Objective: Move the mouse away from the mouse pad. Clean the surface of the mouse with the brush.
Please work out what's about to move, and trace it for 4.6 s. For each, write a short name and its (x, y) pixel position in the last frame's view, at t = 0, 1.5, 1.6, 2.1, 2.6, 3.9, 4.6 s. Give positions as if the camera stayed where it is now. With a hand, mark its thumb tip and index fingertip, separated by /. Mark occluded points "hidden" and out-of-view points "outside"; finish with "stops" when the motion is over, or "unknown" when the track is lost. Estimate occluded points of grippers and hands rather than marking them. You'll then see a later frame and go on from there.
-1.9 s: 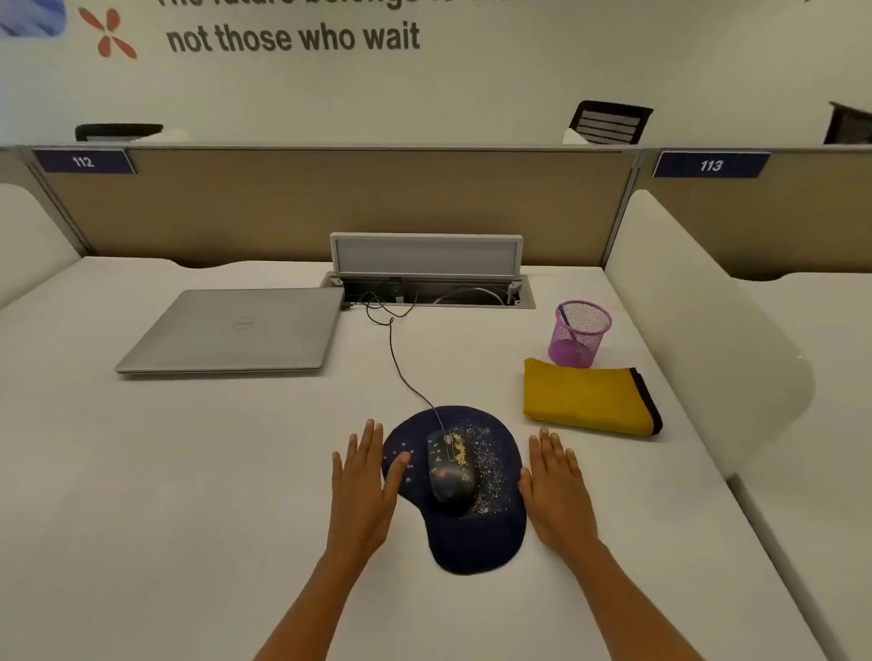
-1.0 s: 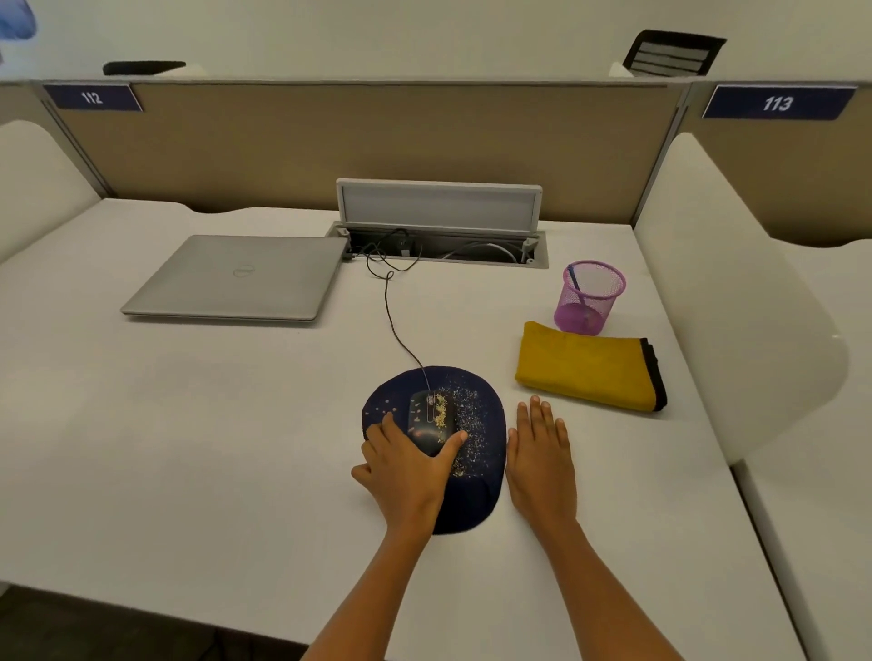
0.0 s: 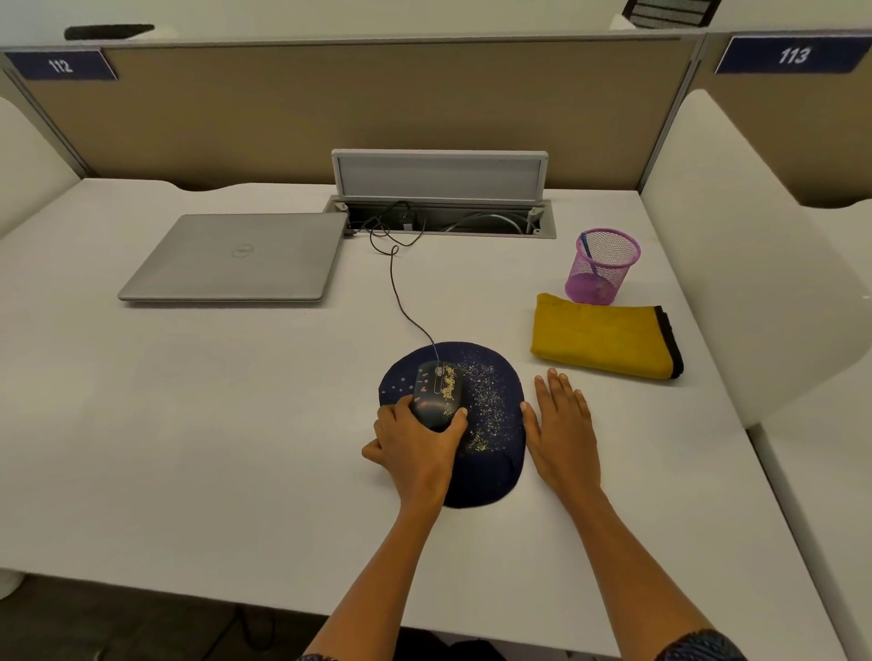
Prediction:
black wired mouse: (437, 395) (279, 386) stops
small blue brush: (590, 259) (590, 259) (590, 259) (590, 259) (590, 259) hidden (579, 209)
left hand: (457, 403)/(410, 394) (293, 396)/(256, 394) (296, 397)/(258, 394) (382, 437)/(349, 393) (375, 433)/(353, 389) (370, 360)/(377, 355) (373, 359)/(377, 349)
right hand: (527, 405)/(543, 374) (528, 406)/(544, 379) (529, 404)/(544, 379) (532, 404)/(543, 378) (530, 401)/(540, 375) (571, 231)/(584, 233) (570, 173)/(581, 171)

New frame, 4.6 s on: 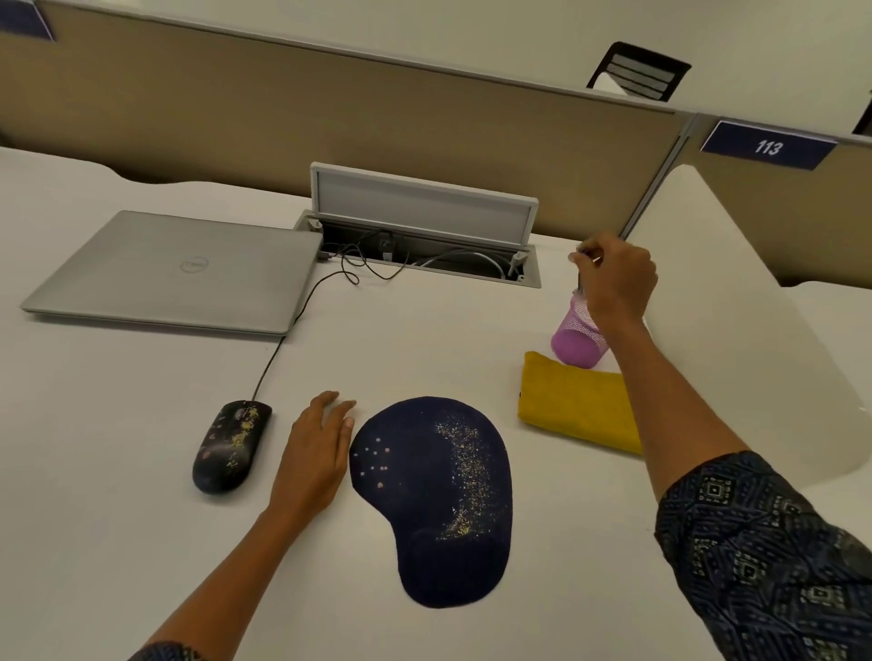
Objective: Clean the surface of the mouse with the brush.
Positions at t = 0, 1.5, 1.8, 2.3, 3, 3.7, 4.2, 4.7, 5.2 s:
small blue brush: (583, 277) (320, 369) (295, 377) (300, 382) (303, 387) (295, 386) (306, 396) (290, 394) (285, 406)
left hand: (346, 418)/(351, 403) (228, 468)/(164, 408) (230, 483)/(201, 439) (231, 479)/(207, 450) stops
right hand: (580, 240)/(589, 238) (316, 355)/(304, 356) (289, 367)/(282, 366) (294, 371)/(290, 370) (294, 377)/(291, 376) (289, 377)/(285, 376) (300, 381)/(296, 382) (286, 382)/(274, 382) (288, 392)/(275, 392)

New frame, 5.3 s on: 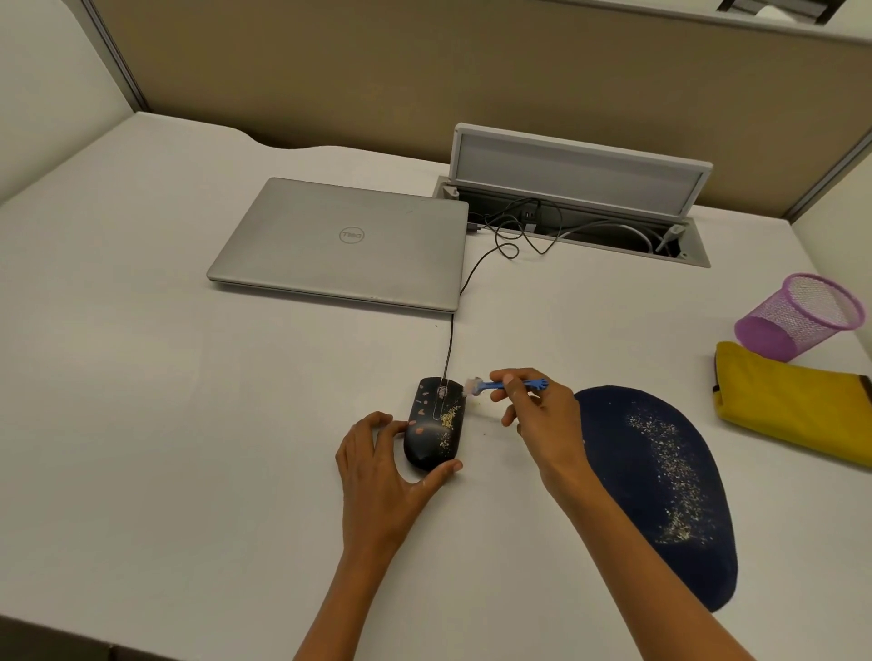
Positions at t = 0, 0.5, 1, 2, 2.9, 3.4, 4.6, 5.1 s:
small blue brush: (507, 386) (492, 393) (502, 393) (503, 398) (500, 405) (492, 407) (504, 428) (488, 432)
right hand: (509, 375)/(493, 373) (500, 381)/(483, 382) (505, 383)/(491, 381) (504, 390)/(489, 384) (504, 393)/(489, 391) (498, 396)/(480, 396) (495, 413)/(486, 420) (482, 421)/(472, 430)

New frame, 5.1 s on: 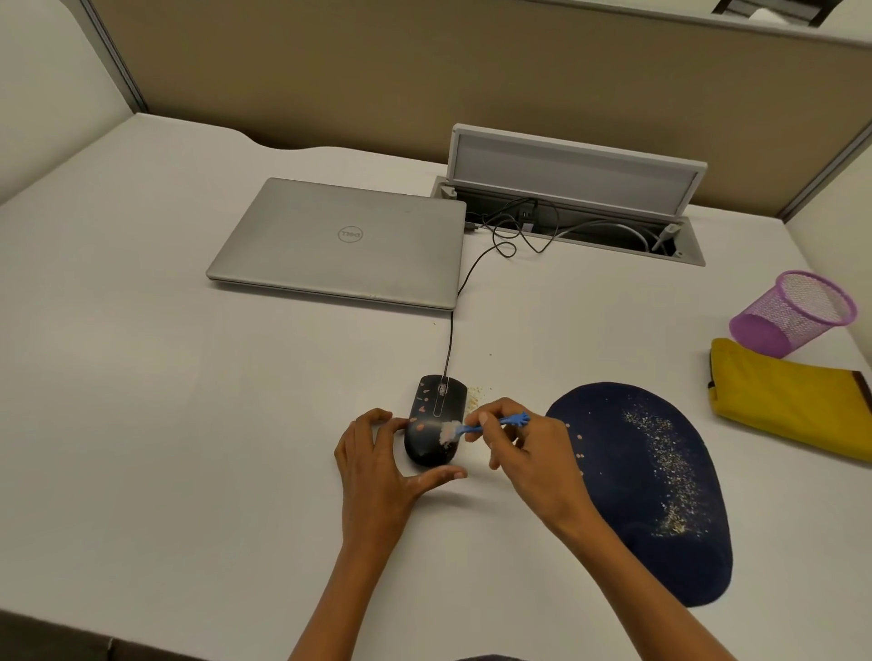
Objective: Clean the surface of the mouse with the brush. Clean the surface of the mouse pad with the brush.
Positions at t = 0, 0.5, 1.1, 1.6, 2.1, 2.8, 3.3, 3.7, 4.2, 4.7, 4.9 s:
small blue brush: (485, 427) (487, 431) (487, 398) (486, 389) (481, 388) (494, 398) (569, 371) (776, 416) (730, 410) (709, 413) (685, 420)
left hand: (459, 463)/(407, 426) (455, 455)/(408, 426) (454, 454)/(407, 424) (452, 452)/(406, 424) (453, 452)/(407, 425) (453, 452)/(407, 424) (443, 443)/(377, 399) (620, 537)/(598, 476) (645, 516)/(540, 422) (639, 505)/(533, 424) (634, 507)/(532, 426)
right hand: (479, 415)/(469, 424) (481, 419)/(476, 425) (485, 388)/(475, 386) (480, 391)/(474, 370) (477, 389)/(469, 365) (482, 402)/(473, 388) (572, 362)/(551, 359) (787, 401)/(750, 397) (737, 406)/(715, 394) (714, 412)/(700, 398) (694, 419)/(677, 406)

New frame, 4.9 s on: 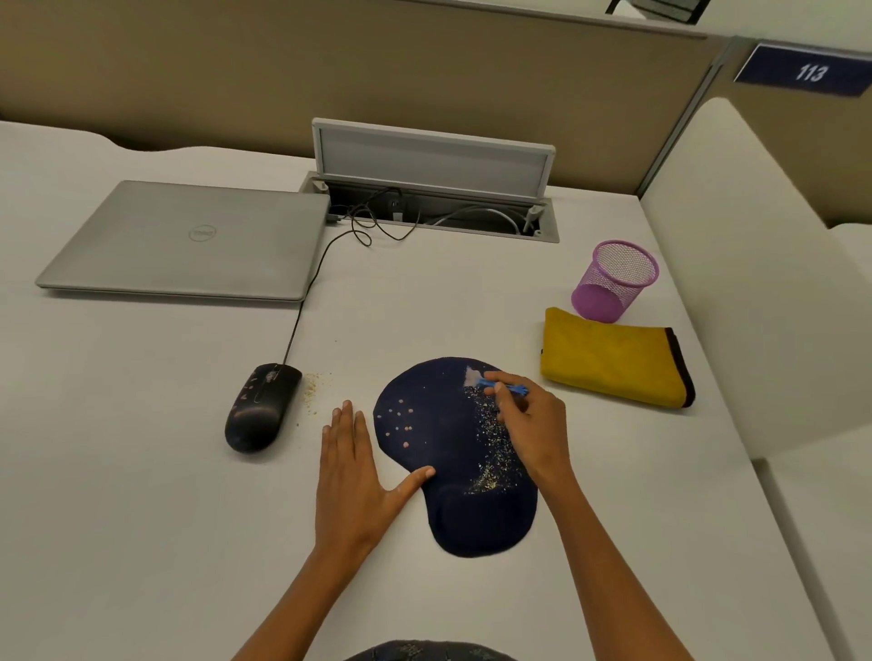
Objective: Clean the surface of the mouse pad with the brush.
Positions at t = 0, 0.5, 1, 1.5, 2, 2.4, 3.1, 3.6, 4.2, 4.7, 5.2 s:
small blue brush: (496, 384) (506, 377) (482, 375) (451, 386) (488, 376) (482, 380) (489, 383) (488, 389) (528, 379) (517, 383) (511, 389)
right hand: (500, 382)/(491, 372) (514, 374)/(505, 365) (486, 372)/(475, 361) (460, 382)/(447, 372) (495, 373)/(482, 368) (486, 377)/(475, 376) (496, 380)/(482, 377) (494, 386)/(482, 381) (526, 379)/(518, 368) (511, 382)/(500, 373) (516, 388)/(502, 380)

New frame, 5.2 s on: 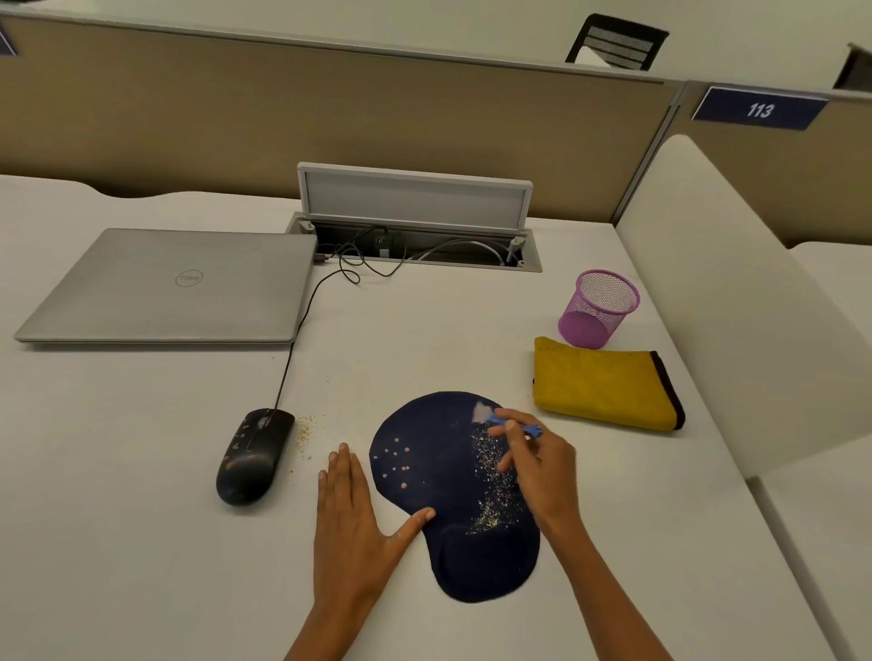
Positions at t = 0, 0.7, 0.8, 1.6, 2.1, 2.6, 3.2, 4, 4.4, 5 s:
small blue brush: (507, 423) (494, 417) (482, 427) (514, 429) (533, 428) (548, 431) (504, 445) (509, 449) (499, 458) (540, 438)
right hand: (511, 422)/(497, 414) (496, 419)/(483, 412) (489, 421)/(475, 416) (519, 428)/(508, 418) (536, 428)/(528, 415) (548, 432)/(543, 418) (509, 446)/(498, 429) (513, 449)/(501, 434) (500, 455)/(485, 444) (538, 435)/(528, 428)

